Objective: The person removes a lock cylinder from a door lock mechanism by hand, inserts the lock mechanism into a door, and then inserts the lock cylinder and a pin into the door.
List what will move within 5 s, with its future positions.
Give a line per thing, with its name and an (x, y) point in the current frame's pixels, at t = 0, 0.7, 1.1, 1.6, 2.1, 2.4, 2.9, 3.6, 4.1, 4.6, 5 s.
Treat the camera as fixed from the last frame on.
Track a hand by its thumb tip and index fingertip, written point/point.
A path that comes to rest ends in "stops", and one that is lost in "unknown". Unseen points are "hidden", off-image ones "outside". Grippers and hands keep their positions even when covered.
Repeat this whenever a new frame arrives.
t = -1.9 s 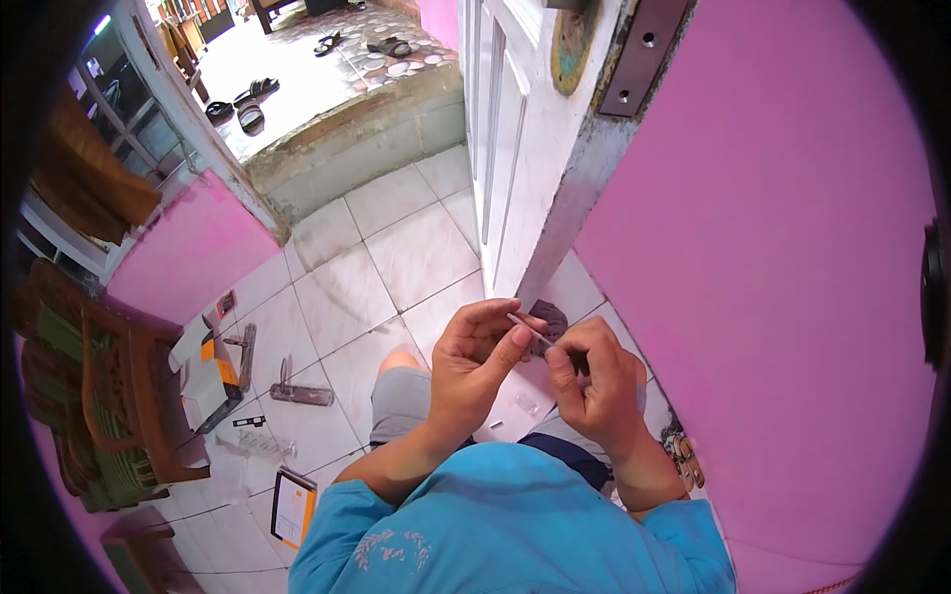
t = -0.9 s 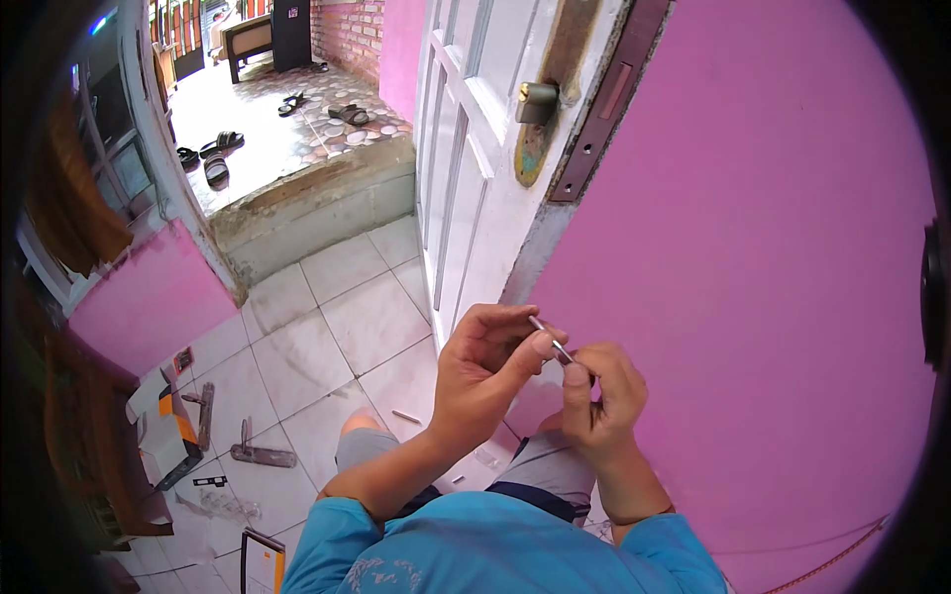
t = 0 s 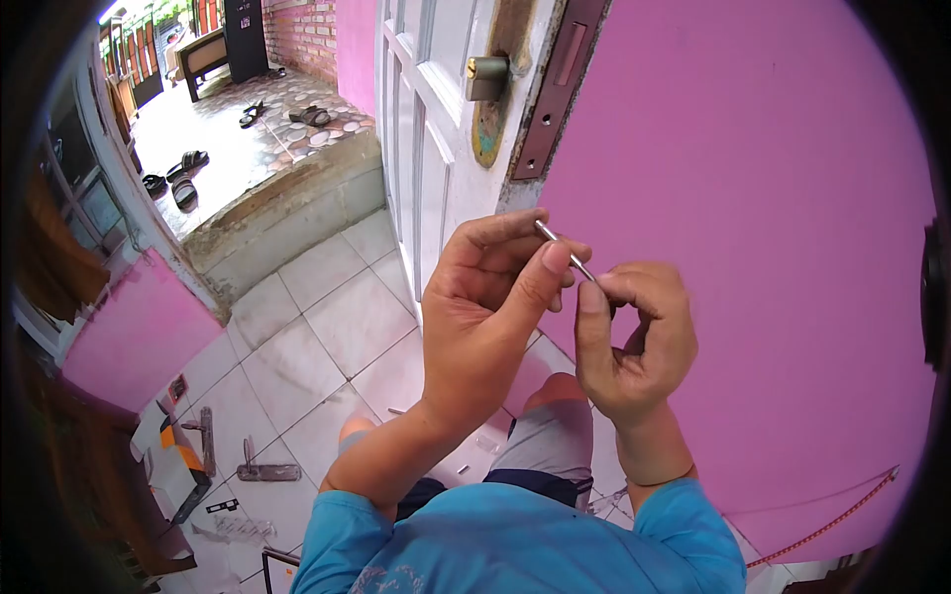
long silver screw pin: (568, 254) (589, 157) (571, 142) (555, 123) (554, 126) (551, 121) (550, 120) (550, 121) (556, 126) (565, 130) (565, 128)
brass lock cylinder: (486, 79) (486, 79) (486, 79) (489, 75) (490, 74) (490, 71) (493, 72) (486, 70) (481, 71) (467, 66) (474, 65)
left hand: (551, 255)/(539, 214) (451, 161)/(438, 141) (466, 93)/(452, 81) (482, 96)/(475, 83) (484, 97)/(479, 84) (483, 94)/(478, 78) (483, 96)/(481, 82) (473, 96)/(471, 86) (464, 100)/(472, 84) (455, 96)/(455, 81) (462, 94)/(461, 84)
right hand: (586, 295)/(616, 276) (606, 196)/(628, 196) (587, 174)/(611, 178) (561, 143)/(586, 144) (556, 139)/(578, 136) (557, 137)/(577, 131) (552, 140)/(573, 137) (554, 136)/(567, 138) (561, 136)/(568, 138) (568, 138)/(577, 138) (571, 133)/(576, 148)

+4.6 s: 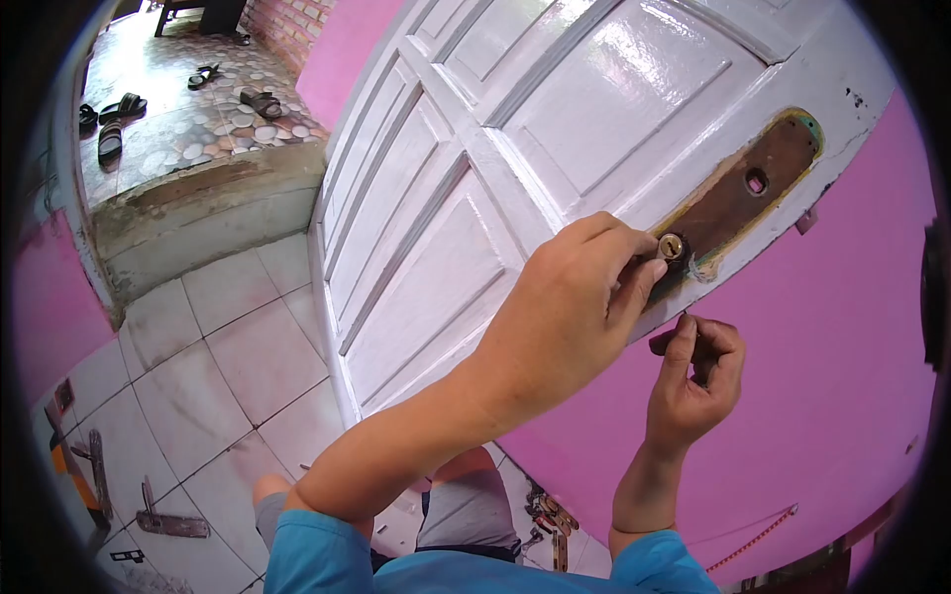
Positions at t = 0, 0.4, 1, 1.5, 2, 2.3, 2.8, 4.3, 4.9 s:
left hand: (651, 270)/(649, 249) (656, 271)/(649, 252) (651, 277)/(651, 250) (638, 276)/(681, 231) (626, 278)/(673, 231) (623, 283)/(676, 236) (625, 274)/(683, 230) (639, 278)/(686, 231) (629, 276)/(677, 232)
right hand: (686, 322)/(693, 325) (691, 321)/(687, 330) (688, 320)/(690, 326) (692, 320)/(688, 330) (689, 322)/(688, 328) (685, 324)/(687, 332) (684, 326)/(696, 324) (700, 315)/(684, 347) (689, 327)/(673, 330)

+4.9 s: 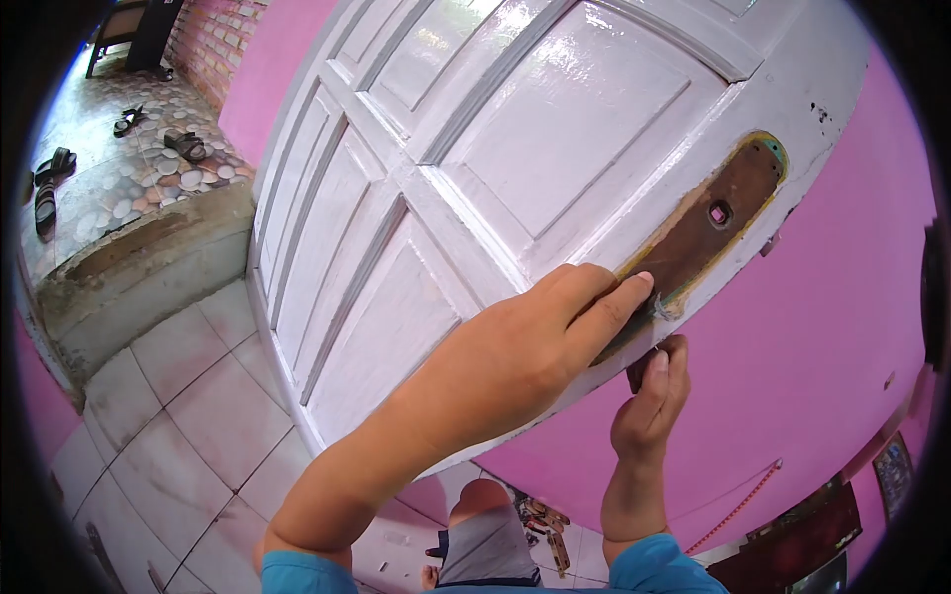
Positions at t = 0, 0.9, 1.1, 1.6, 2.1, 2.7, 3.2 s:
right hand: (656, 354)/(640, 357) (657, 350)/(644, 358) (654, 351)/(641, 356) (655, 346)/(641, 354) (658, 354)/(667, 360) (648, 356)/(661, 351) (648, 353)/(662, 352)

